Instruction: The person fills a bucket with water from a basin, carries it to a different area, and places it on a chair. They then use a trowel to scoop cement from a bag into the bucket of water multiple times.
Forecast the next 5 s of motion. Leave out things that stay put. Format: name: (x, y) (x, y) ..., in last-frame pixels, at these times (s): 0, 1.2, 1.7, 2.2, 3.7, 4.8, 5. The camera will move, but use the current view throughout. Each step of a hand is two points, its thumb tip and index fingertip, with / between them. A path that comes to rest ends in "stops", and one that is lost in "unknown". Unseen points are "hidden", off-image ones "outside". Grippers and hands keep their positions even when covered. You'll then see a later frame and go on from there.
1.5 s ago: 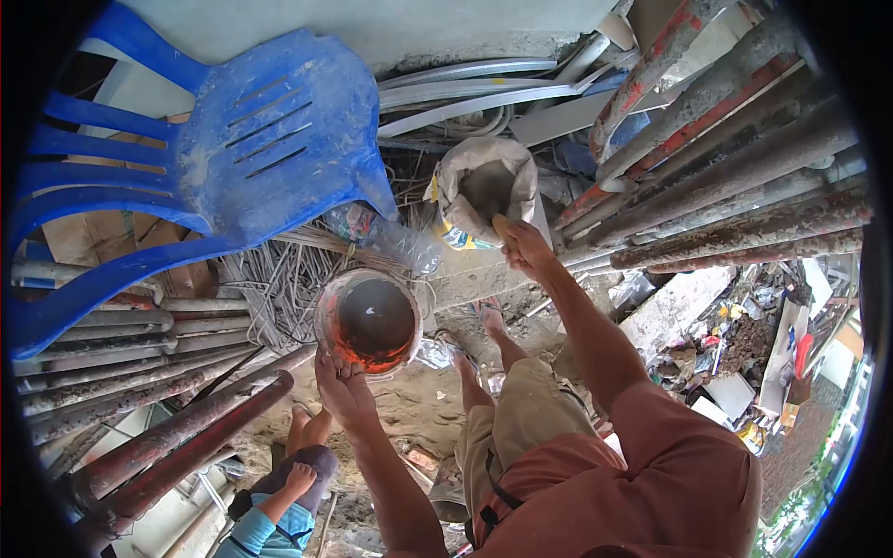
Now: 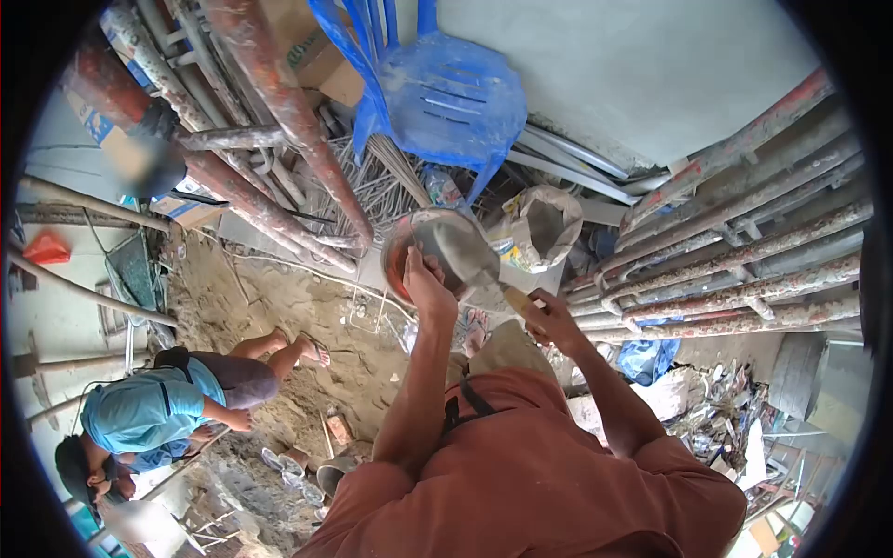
cement-stained orange bucket: (430, 255) (373, 316) (373, 357) (342, 391) (337, 435) (334, 385) (337, 371)
wooden-handled trowel: (488, 279) (456, 298) (443, 314) (411, 333) (357, 372) (489, 282) (490, 278)
left hand: (413, 242)/(424, 239) (360, 270)/(379, 262) (344, 316)/(357, 307) (304, 364)/(319, 353) (298, 424)/(308, 413) (304, 373)/(315, 366) (304, 358)/(311, 354)
right hand: (531, 302)/(530, 303) (490, 319)/(475, 297) (477, 325)/(463, 306) (438, 338)/(430, 323) (396, 378)/(390, 360) (513, 311)/(521, 308) (516, 305)/(524, 300)

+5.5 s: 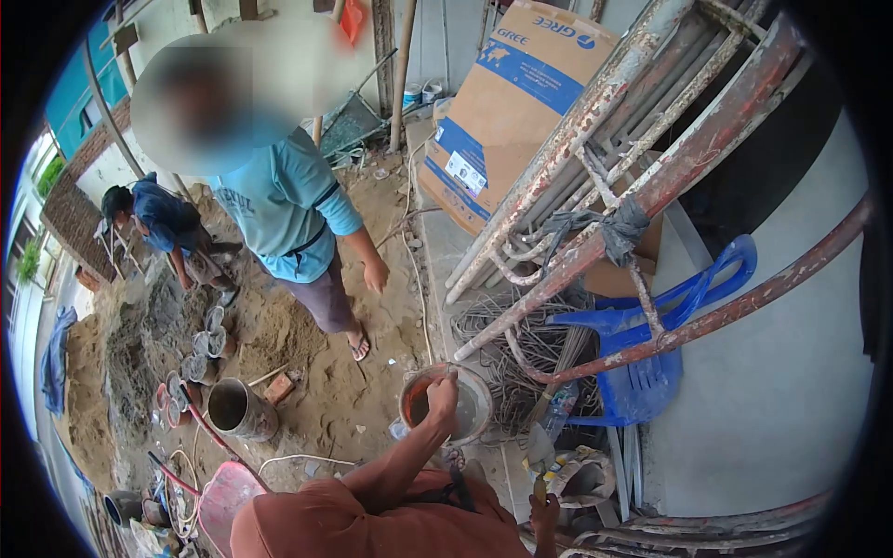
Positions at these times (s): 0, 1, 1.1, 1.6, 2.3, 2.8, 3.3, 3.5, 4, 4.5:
cement-stained orange bucket: (446, 405) (423, 380) (433, 377) (491, 408) (504, 416) (517, 418) (528, 419) (532, 422) (540, 421) (550, 415)
wooden-handled trowel: (540, 467) (515, 452) (514, 461) (535, 510) (598, 495) (578, 488) (570, 484) (572, 482) (586, 489) (586, 492)
left hand: (454, 370)/(457, 378) (454, 348)/(455, 352) (457, 349)/(460, 355) (489, 365)/(488, 376) (498, 377)/(497, 387) (514, 383)/(510, 392) (528, 383)/(523, 392) (534, 385)/(527, 392) (538, 391)/(539, 396) (542, 390)/(549, 394)
right hand: (532, 494)/(538, 497) (507, 475)/(513, 480) (503, 483)/(509, 490) (514, 528)/(510, 533) (582, 505)/(588, 508) (560, 495)/(569, 498) (561, 487)/(559, 490) (567, 487)/(561, 489) (579, 505)/(572, 506) (576, 516)/(569, 515)

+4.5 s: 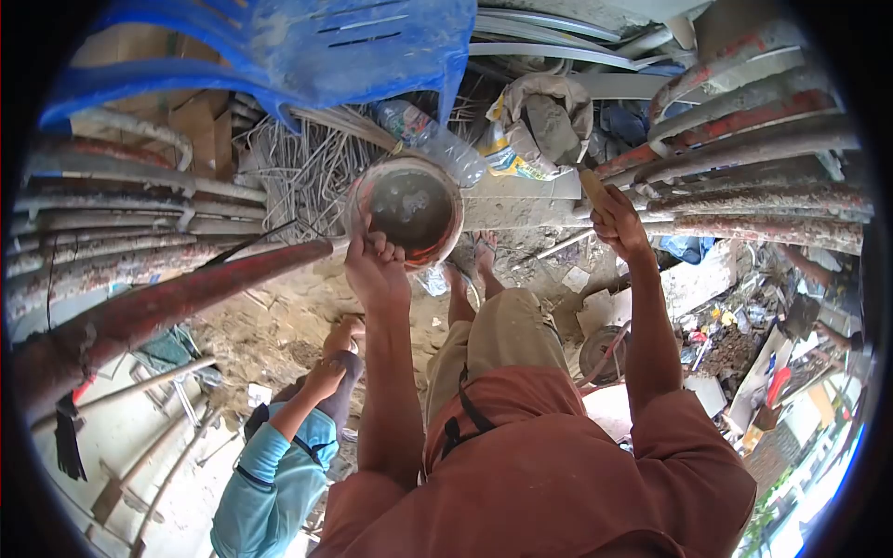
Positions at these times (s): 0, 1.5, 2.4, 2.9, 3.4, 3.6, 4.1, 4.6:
cement-stained orange bucket: (406, 211) (400, 225) (404, 226) (415, 199) (423, 195) (423, 194) (422, 191) (428, 199)
wooden-handled trowel: (569, 153) (433, 228) (550, 129) (545, 135) (551, 141) (554, 141) (565, 143) (567, 147)
left hand: (358, 229)/(368, 212) (358, 244)/(370, 221) (354, 245)/(363, 228) (368, 216)/(376, 204) (368, 210)/(377, 200) (371, 207)/(380, 195) (371, 205)/(380, 194) (376, 205)/(384, 202)
right hand: (603, 191)/(595, 193) (479, 272)/(478, 244) (564, 156)/(567, 145) (537, 149)/(543, 156) (562, 152)/(557, 164) (571, 157)/(566, 164) (589, 169)/(583, 175) (583, 181)/(576, 182)

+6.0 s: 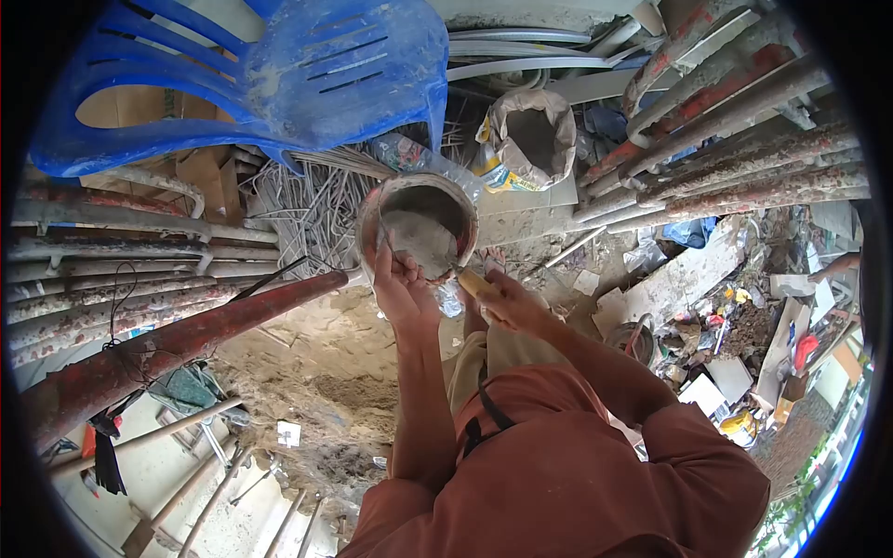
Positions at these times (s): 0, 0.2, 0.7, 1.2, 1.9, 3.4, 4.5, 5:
cement-stained orange bucket: (417, 227) (420, 229) (420, 233) (408, 237) (407, 252) (457, 228) (432, 17) outside
wooden-handled trowel: (441, 261) (443, 259) (445, 267) (550, 197) (545, 144) (544, 154) (555, 161) (566, 172)
left hand: (383, 247)/(391, 227) (385, 247)/(395, 229) (382, 250)/(393, 231) (370, 258)/(379, 241) (362, 274)/(374, 259) (360, 272)/(390, 236) unknown
right hand: (480, 293)/(479, 290) (479, 293)/(476, 296) (497, 282)/(476, 300) (591, 246)/(583, 245) (530, 174)/(531, 169) (560, 175)/(558, 175) (571, 187)/(569, 190) (589, 216)/(585, 213)

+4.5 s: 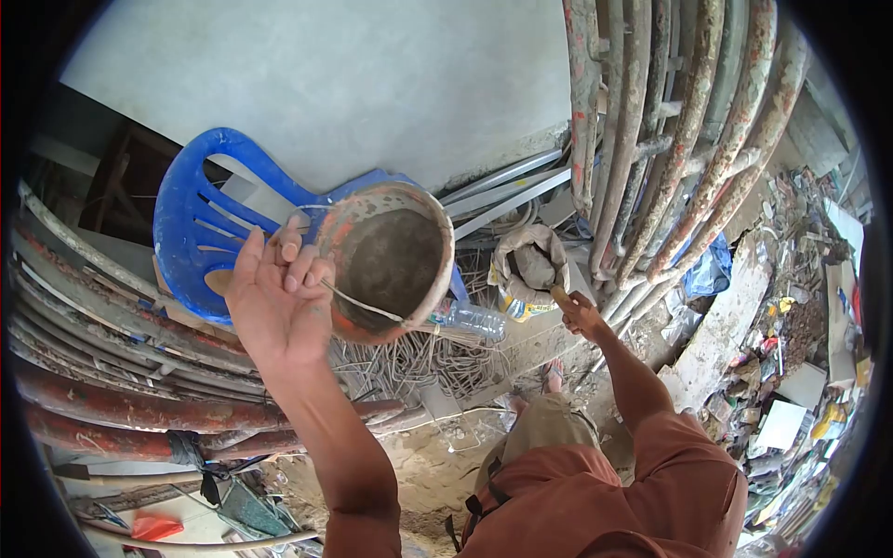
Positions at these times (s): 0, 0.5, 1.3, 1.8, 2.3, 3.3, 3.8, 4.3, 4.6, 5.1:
cement-stained orange bucket: (385, 262) (365, 214) (368, 220) (368, 222) (384, 215) stops
wooden-handled trowel: (546, 282) (552, 289) (558, 272) (444, 219) (390, 228) (399, 219) (508, 204) (521, 267) (538, 284) (542, 271)
left hand: (256, 229)/(296, 212) (288, 177)/(297, 174) (304, 248)/(310, 248) (340, 260)/(327, 266) (341, 256)/(344, 251) (344, 255)/(341, 254) (342, 256)/(341, 255) (338, 264)/(335, 262) stops
right hand: (564, 298)/(565, 300) (579, 316)/(579, 314) (600, 298)/(599, 296) (506, 222)/(505, 228) (432, 222)/(441, 228) (438, 231)/(430, 208) (538, 278)/(547, 249) (532, 283)/(532, 290) (555, 301)/(552, 310) (541, 275)/(542, 275)

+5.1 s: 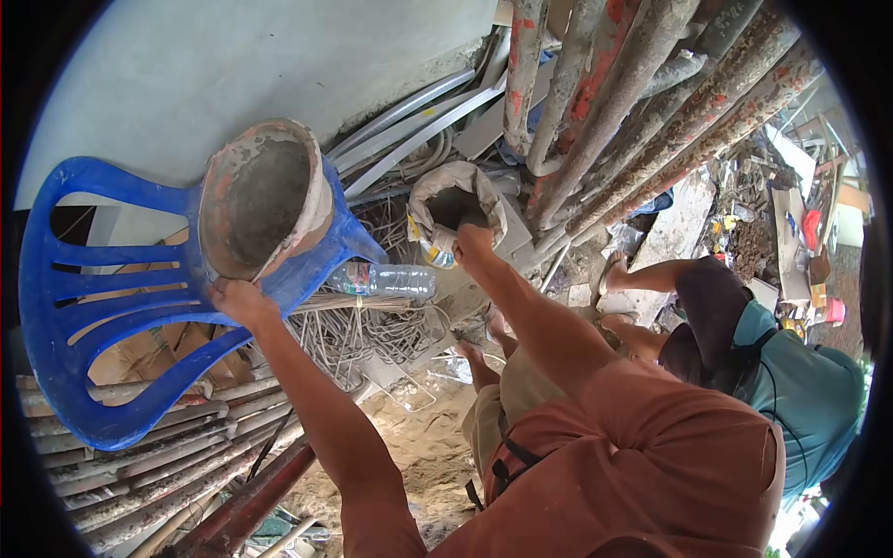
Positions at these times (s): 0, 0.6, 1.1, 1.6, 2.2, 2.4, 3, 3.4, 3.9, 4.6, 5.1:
cement-stained orange bucket: (265, 201) (265, 199) (267, 200) (266, 201) (251, 206) (244, 199) (254, 197) (258, 199) (261, 195) (258, 194) (266, 192)
wooden-handled trowel: (470, 220) (463, 216) (469, 220) (468, 224) (470, 231) (480, 229) (499, 241) (504, 240) (523, 245) (529, 239) (535, 242)
left hand: (221, 272)/(213, 274) (221, 272)/(215, 272) (220, 274)/(218, 270) (228, 274)/(220, 274) (234, 273)/(218, 284) (230, 268)/(220, 280) (230, 265)/(224, 274) (239, 264)/(231, 274) (239, 264)/(230, 273) (242, 256)/(234, 265) (247, 258)/(240, 262)
right hand: (469, 225)/(470, 225) (474, 231)/(467, 221) (484, 234)/(478, 217) (480, 243)/(476, 230) (474, 242)/(476, 237) (488, 243)/(488, 232) (523, 255)/(515, 264) (526, 260)/(524, 262) (541, 273)/(536, 271) (546, 268)/(541, 263) (562, 276)/(560, 265)

